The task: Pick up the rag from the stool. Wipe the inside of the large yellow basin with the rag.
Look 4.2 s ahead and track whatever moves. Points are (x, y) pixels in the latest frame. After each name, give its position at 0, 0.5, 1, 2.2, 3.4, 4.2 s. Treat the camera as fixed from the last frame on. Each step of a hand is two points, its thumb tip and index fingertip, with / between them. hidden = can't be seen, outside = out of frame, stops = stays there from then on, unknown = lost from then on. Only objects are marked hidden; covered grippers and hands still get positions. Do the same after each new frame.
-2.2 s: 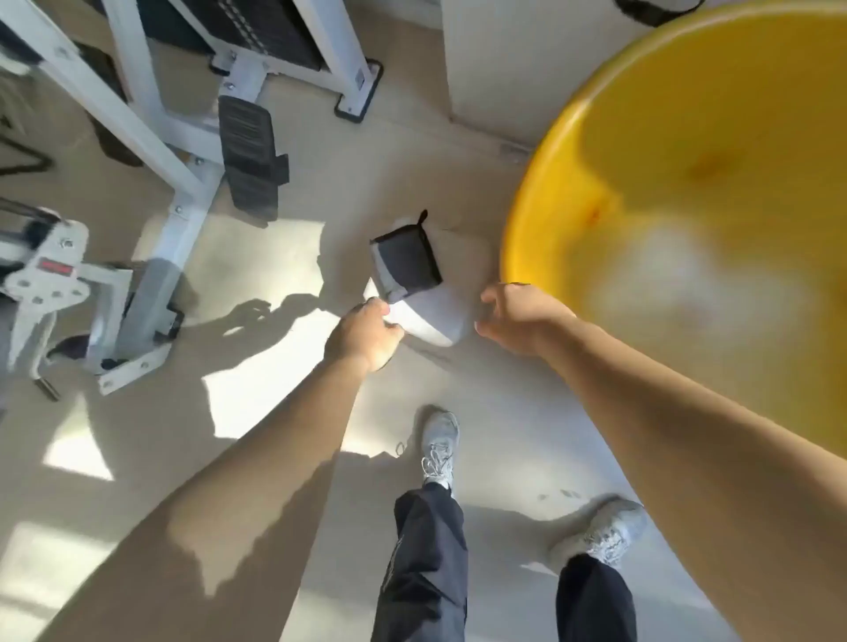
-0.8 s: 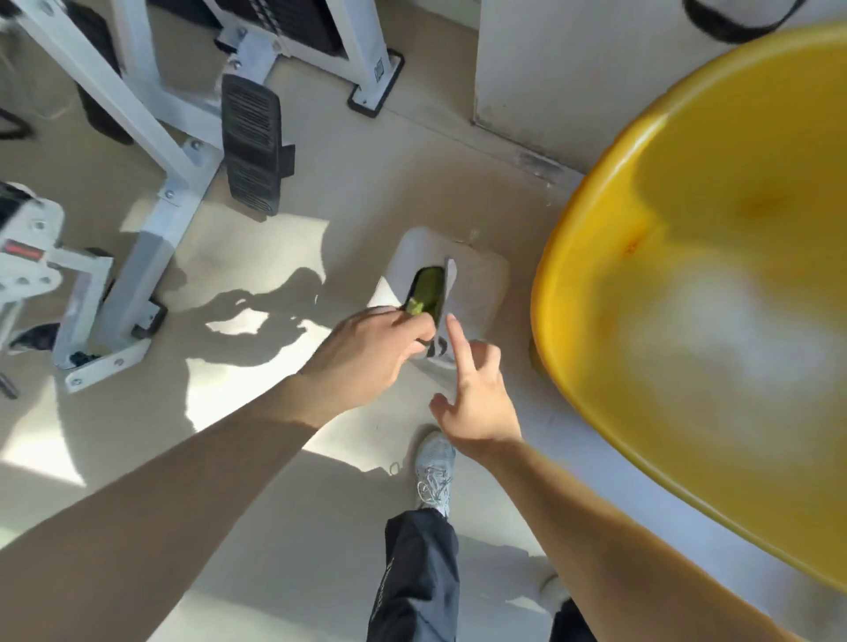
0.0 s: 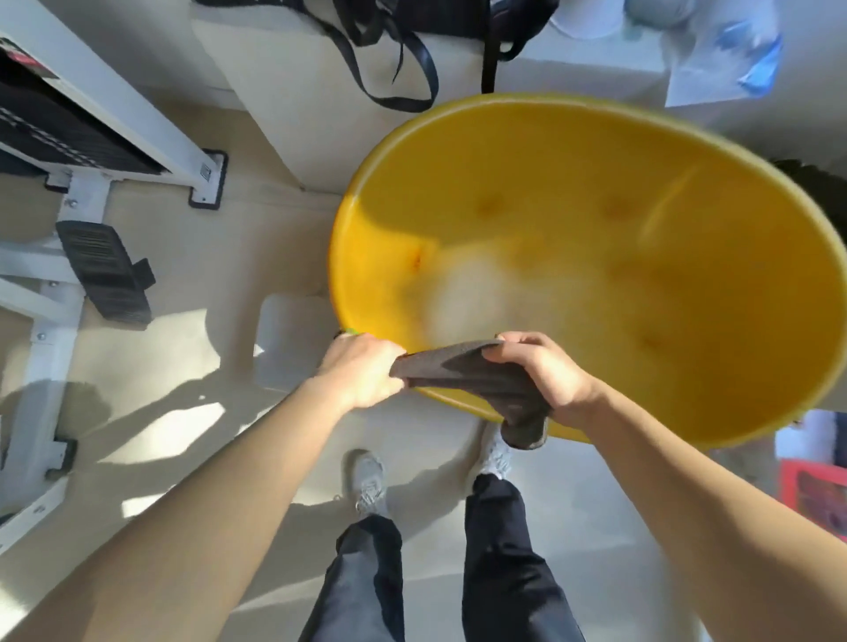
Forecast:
green and gray rag: (470, 375) (538, 320) (497, 325) (499, 347) (411, 286) (422, 237)
left hand: (403, 380)/(395, 370) (482, 309)/(484, 288) (454, 313)/(456, 291) (494, 372)/(497, 351) (411, 315)/(413, 297) (367, 195)/(360, 159)
right hand: (481, 356)/(499, 368) (606, 339)/(607, 336) (490, 357)/(498, 329) (519, 350)/(526, 334) (420, 303)/(424, 271) (404, 267)/(419, 237)

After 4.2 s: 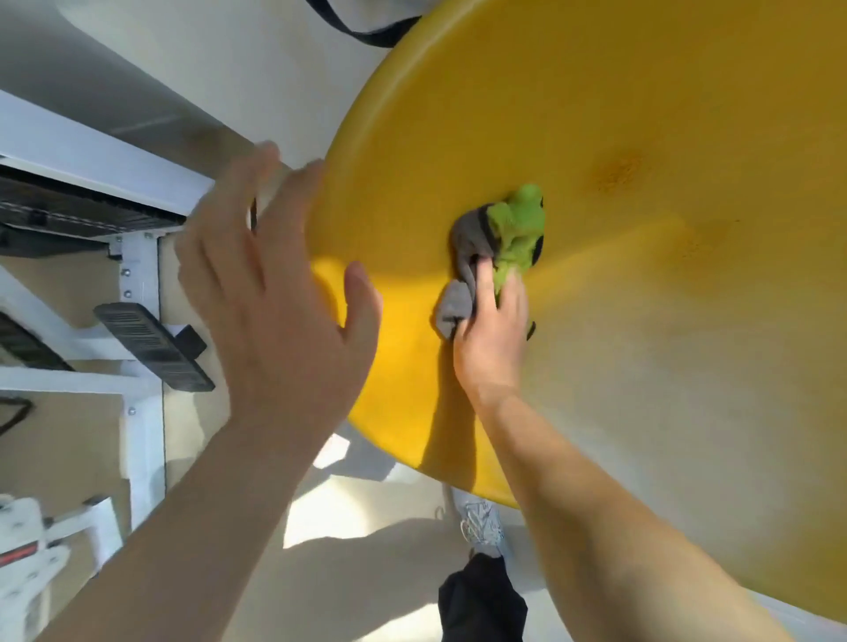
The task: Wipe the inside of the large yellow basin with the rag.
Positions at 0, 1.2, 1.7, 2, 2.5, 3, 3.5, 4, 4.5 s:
green and gray rag: (492, 258) (498, 344) (632, 162) (601, 239) (630, 279) (716, 229) (529, 330) (474, 266) (240, 288)
left hand: (343, 257)/(304, 183) (430, 352)/(428, 282) (519, 286)/(510, 208) (544, 301)/(519, 233) (543, 301)/(525, 225) (540, 304)/(526, 225) (447, 281)/(438, 228) (293, 283)/(301, 249) (245, 314)/(283, 283)
right hand: (470, 316)/(488, 261) (473, 396)/(474, 352) (643, 204)/(614, 166) (612, 284)/(571, 258) (676, 290)/(630, 269) (735, 238)/(686, 217) (554, 362)/(514, 338) (440, 306)/(455, 254) (271, 318)/(248, 283)

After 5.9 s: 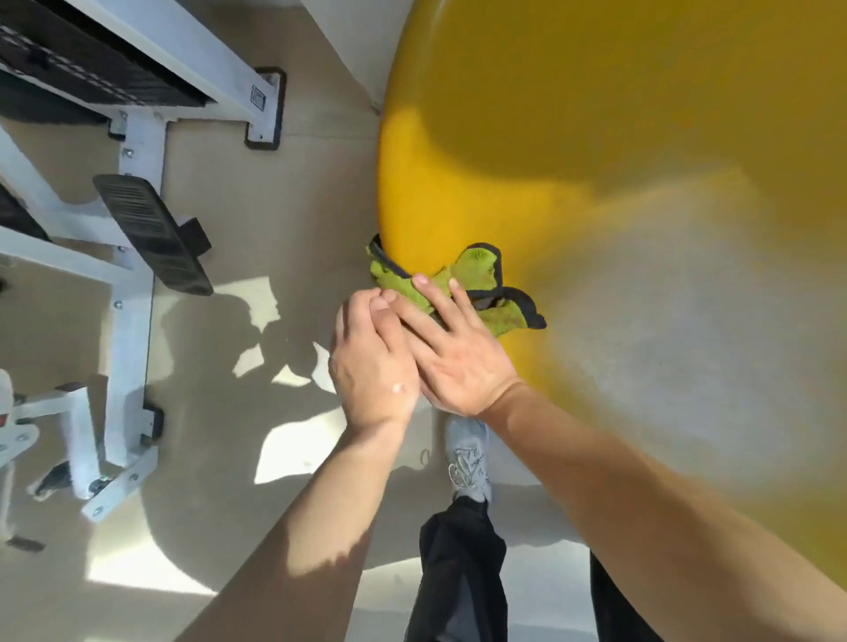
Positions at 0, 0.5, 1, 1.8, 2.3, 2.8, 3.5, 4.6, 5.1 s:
green and gray rag: (453, 289) (586, 401) (596, 369) (718, 441) outside (666, 405) (797, 389) (802, 337) outside
left hand: (373, 303)/(383, 298) (573, 460)/(584, 424) (526, 364)/(527, 358) (649, 446)/(657, 422) outside (629, 421)/(610, 377) (734, 413)/(732, 364) (748, 370)/(756, 324) (828, 336)/outside
right hand: (411, 350)/(387, 299) (604, 462)/(586, 414) (575, 403)/(584, 353) (708, 490)/(698, 437) outside (674, 475)/(662, 416) (784, 437)/(782, 380) (823, 394)/(806, 344) outside

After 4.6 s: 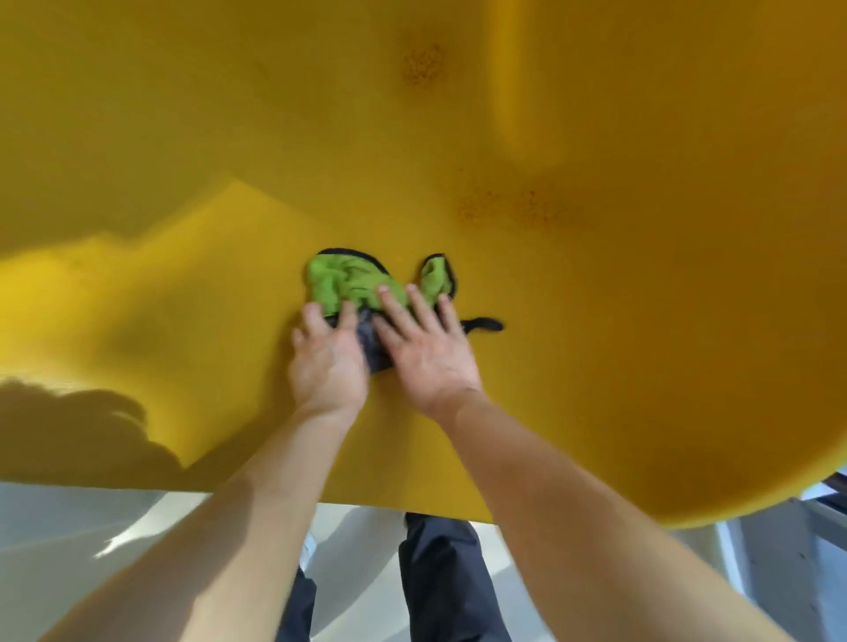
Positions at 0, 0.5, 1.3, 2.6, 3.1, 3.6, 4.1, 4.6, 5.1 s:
green and gray rag: (377, 300) (444, 235) (454, 331) (412, 308) (440, 28) (391, 206) (407, 222) (371, 216) (387, 96)
left hand: (355, 345)/(347, 301) (393, 291)/(401, 249) (423, 386)/(440, 342) (390, 338)/(390, 324) outside outside outside outside (150, 177)/(105, 33)
right hand: (402, 343)/(381, 305) (445, 293)/(429, 240) (469, 365)/(457, 315) (381, 363)/(402, 294) (446, 26)/outside (409, 179)/(388, 167) (417, 201)/(397, 194) (381, 202)/(357, 189) (406, 45)/(382, 36)

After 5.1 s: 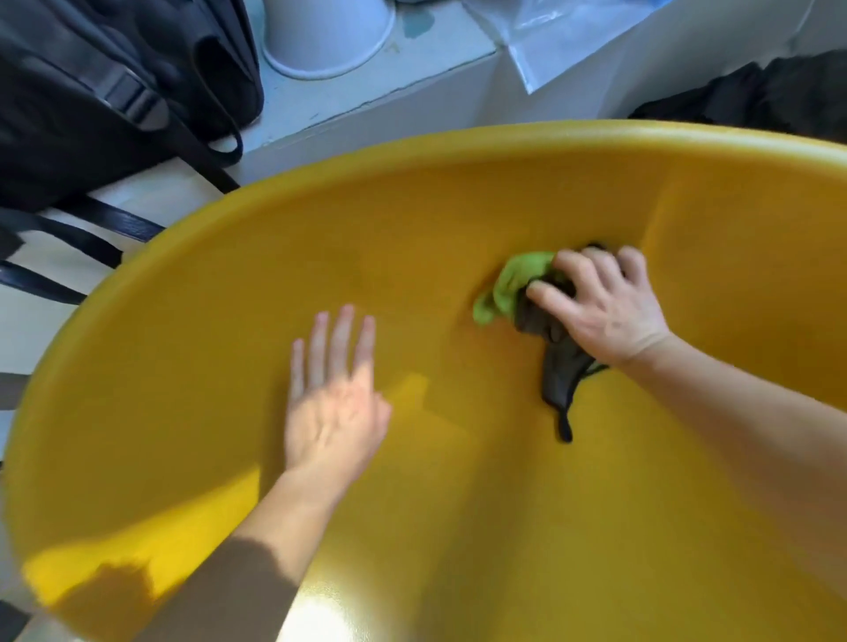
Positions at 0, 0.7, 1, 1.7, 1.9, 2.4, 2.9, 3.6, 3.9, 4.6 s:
green and gray rag: (549, 318) (438, 379) (457, 352) (758, 444) outside outside outside outside (818, 609) outside
left hand: (373, 400)/(362, 318) (343, 498)/(320, 439) (400, 506)/(379, 447) (687, 583)/(657, 516) (704, 605)/(690, 549) outside/(696, 600) outside outside/(837, 360) (835, 600)/(758, 567) outside
right hand: (562, 284)/(540, 280) (440, 360)/(424, 362) (474, 349)/(462, 336) (787, 449)/(758, 414) outside/(701, 621) outside outside outside outside outside

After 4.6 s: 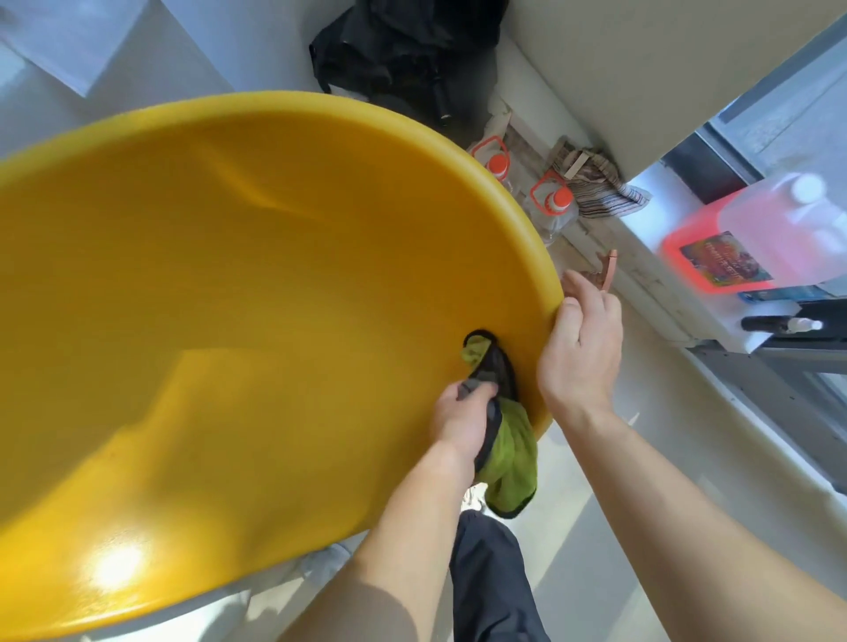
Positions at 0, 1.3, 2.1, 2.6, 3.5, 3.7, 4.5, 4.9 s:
green and gray rag: (498, 417) (184, 219) (265, 240) (309, 225) (155, 226) (88, 145) (135, 156) (155, 142)
left hand: (505, 383)/(492, 384) (142, 202)/(159, 211) (275, 226)/(268, 246) (219, 222)/(221, 233) outside outside outside (58, 195)/(3, 122)
right hand: (579, 300)/(563, 273) (447, 128)/(450, 134) (440, 129)/(456, 137) (404, 175)/(407, 123) (175, 194)/(168, 175) (55, 136)/(65, 68) (153, 185)/(102, 110) (52, 158)/(56, 136)

